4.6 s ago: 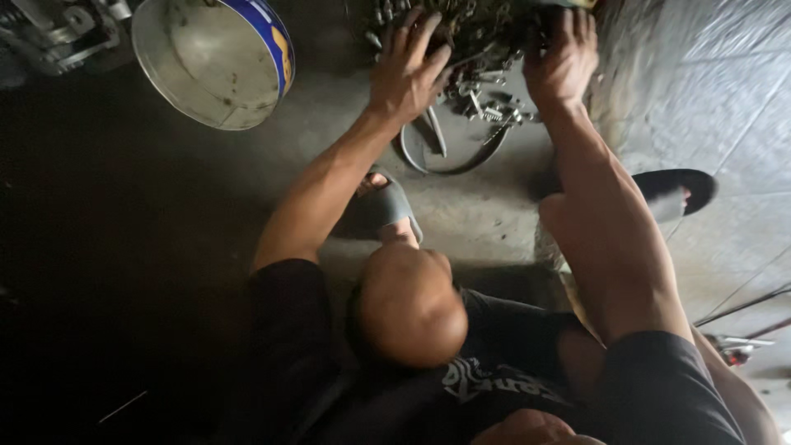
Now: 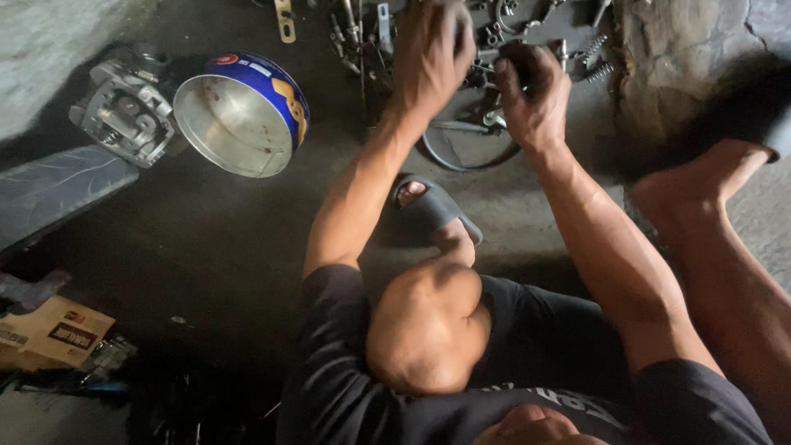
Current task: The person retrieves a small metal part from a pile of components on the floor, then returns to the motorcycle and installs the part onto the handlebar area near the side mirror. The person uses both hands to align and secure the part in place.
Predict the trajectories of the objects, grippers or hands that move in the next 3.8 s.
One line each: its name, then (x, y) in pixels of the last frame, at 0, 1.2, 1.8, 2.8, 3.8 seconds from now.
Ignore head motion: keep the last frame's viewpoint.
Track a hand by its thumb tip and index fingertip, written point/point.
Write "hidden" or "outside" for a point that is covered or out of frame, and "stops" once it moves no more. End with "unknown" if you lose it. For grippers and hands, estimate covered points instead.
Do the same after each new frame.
left hand: (478, 31)/(472, 21) (415, 101)/(400, 89) (402, 112)/(385, 101) (496, 155)/(479, 117) outside
right hand: (502, 62)/(500, 55) (469, 153)/(477, 148) (613, 55)/(604, 41) outside outside

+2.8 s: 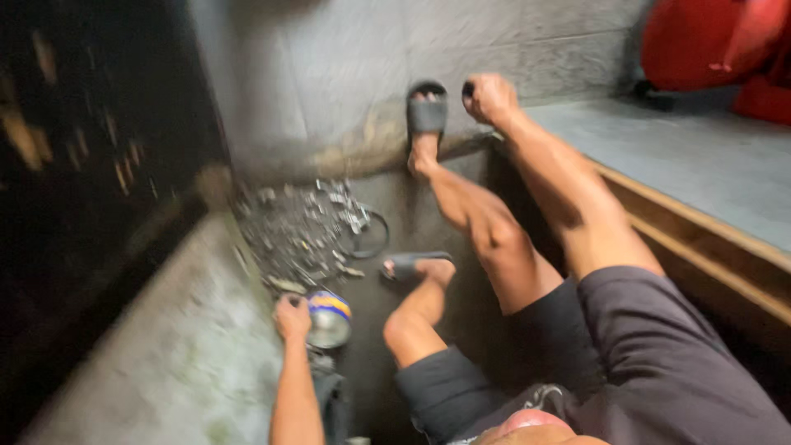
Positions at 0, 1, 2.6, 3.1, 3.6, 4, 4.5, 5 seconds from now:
left hand: (310, 283)/(300, 282) outside outside outside unknown
right hand: (451, 89)/(456, 83) outside unknown

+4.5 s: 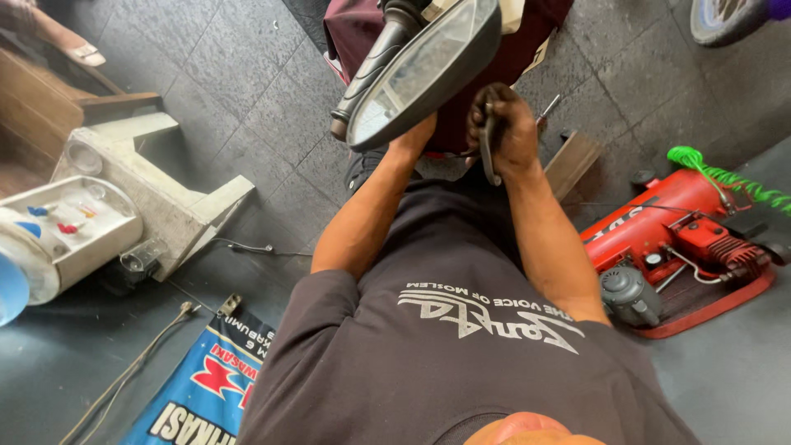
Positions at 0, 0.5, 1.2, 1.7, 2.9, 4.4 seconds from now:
silver brake lever: (487, 146) (445, 141) hidden hidden (461, 124) (462, 168)
left hand: (432, 61)/(443, 58) (414, 70)/(440, 77) (410, 69)/(435, 75) (402, 57)/(429, 62) (413, 72)/(439, 77) (429, 92)/(456, 94)
right hand: (501, 96)/(484, 98) (474, 59)/(458, 46) (470, 54)/(453, 41) (471, 47)/(455, 31) (451, 64)/(444, 61) (513, 75)/(483, 66)

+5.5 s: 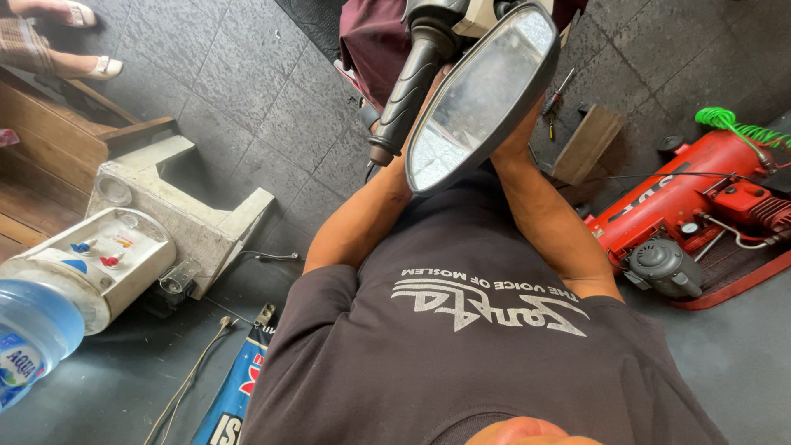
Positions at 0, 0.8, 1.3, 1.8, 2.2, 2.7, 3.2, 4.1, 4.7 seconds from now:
silver brake lever: hidden hidden (481, 96) (477, 91) (473, 92) (495, 124) (527, 159) (549, 146) (563, 137)
left hand: (452, 85)/(480, 82) (435, 84)/(464, 81) (421, 85)/(448, 84) (434, 85)/(460, 84) (432, 81)/(459, 79) (424, 88)/(452, 85) (433, 90)/(463, 84) (473, 100)/(501, 92) (463, 100)/(504, 97)
right hand: (470, 97)/(503, 54) (457, 95)/(483, 56) (447, 85)/(462, 67) (445, 81)/(458, 59) (440, 79)/(453, 64) (509, 82)/(490, 73) (536, 118)/(509, 121) (519, 149)/(509, 121) (491, 149)/(499, 128)

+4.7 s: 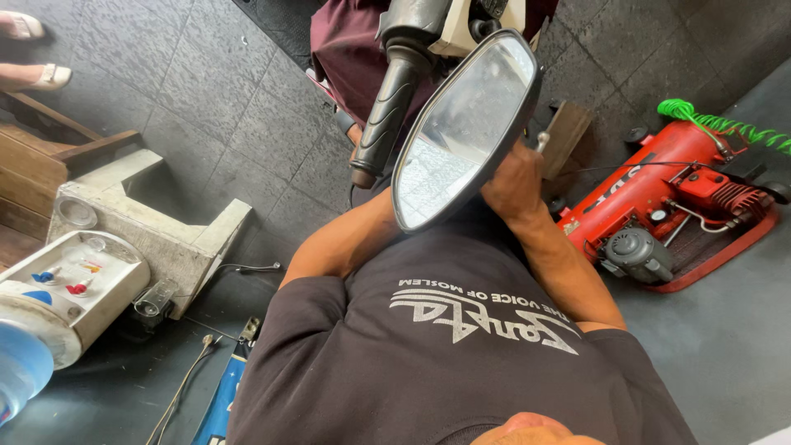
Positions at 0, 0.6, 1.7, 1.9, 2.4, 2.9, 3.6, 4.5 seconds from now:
silver brake lever: (540, 142) (509, 98) hidden hidden hidden hidden hidden (500, 145)
left hand: (440, 107)/(480, 103) (418, 94)/(451, 85) (416, 75)/(441, 63) (418, 72)/(441, 57) (428, 85)/(446, 71) (445, 95)/(459, 82) (462, 98)/(472, 84) (491, 87)/(495, 89)
right hand: (471, 156)/(477, 135) (470, 96)/(471, 80) (489, 80)/(478, 55) (488, 79)/(478, 51) (485, 92)/(476, 57) (503, 150)/(490, 121) (512, 108)/(481, 83) (524, 90)/(495, 111)

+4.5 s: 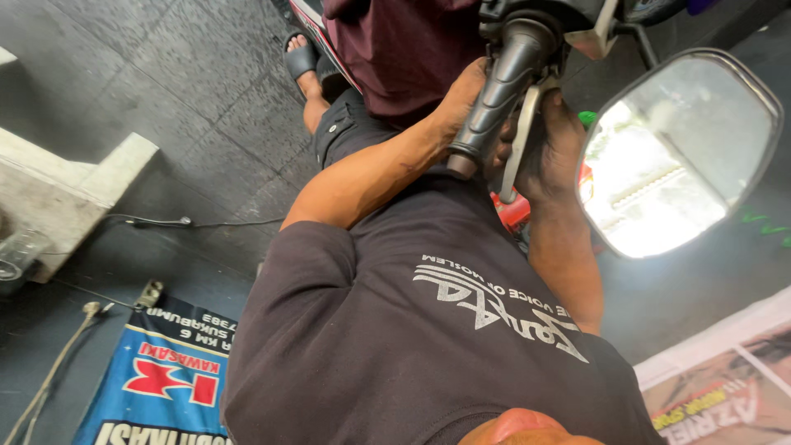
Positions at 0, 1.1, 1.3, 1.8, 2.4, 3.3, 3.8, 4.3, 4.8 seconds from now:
small metal pivot bolt: hidden (496, 69) (492, 74) (484, 71) (455, 66) (497, 83) stops
left hand: (524, 78)/(524, 80) (529, 89)/(530, 88) (522, 95)/(527, 87) (521, 89)/(518, 87) (491, 73)/(484, 76) (536, 91)/(543, 88) (541, 90)/(552, 81) (537, 93)/(548, 85) (534, 91)/(545, 86)
right hand: (564, 91)/(522, 103) (567, 103)/(529, 101) (558, 103)/(526, 99) (526, 103)/(522, 93) (532, 90)/(527, 83) (532, 112)/(542, 78) (558, 87)/(562, 67) (553, 84)/(563, 68) (567, 88)/(571, 64)

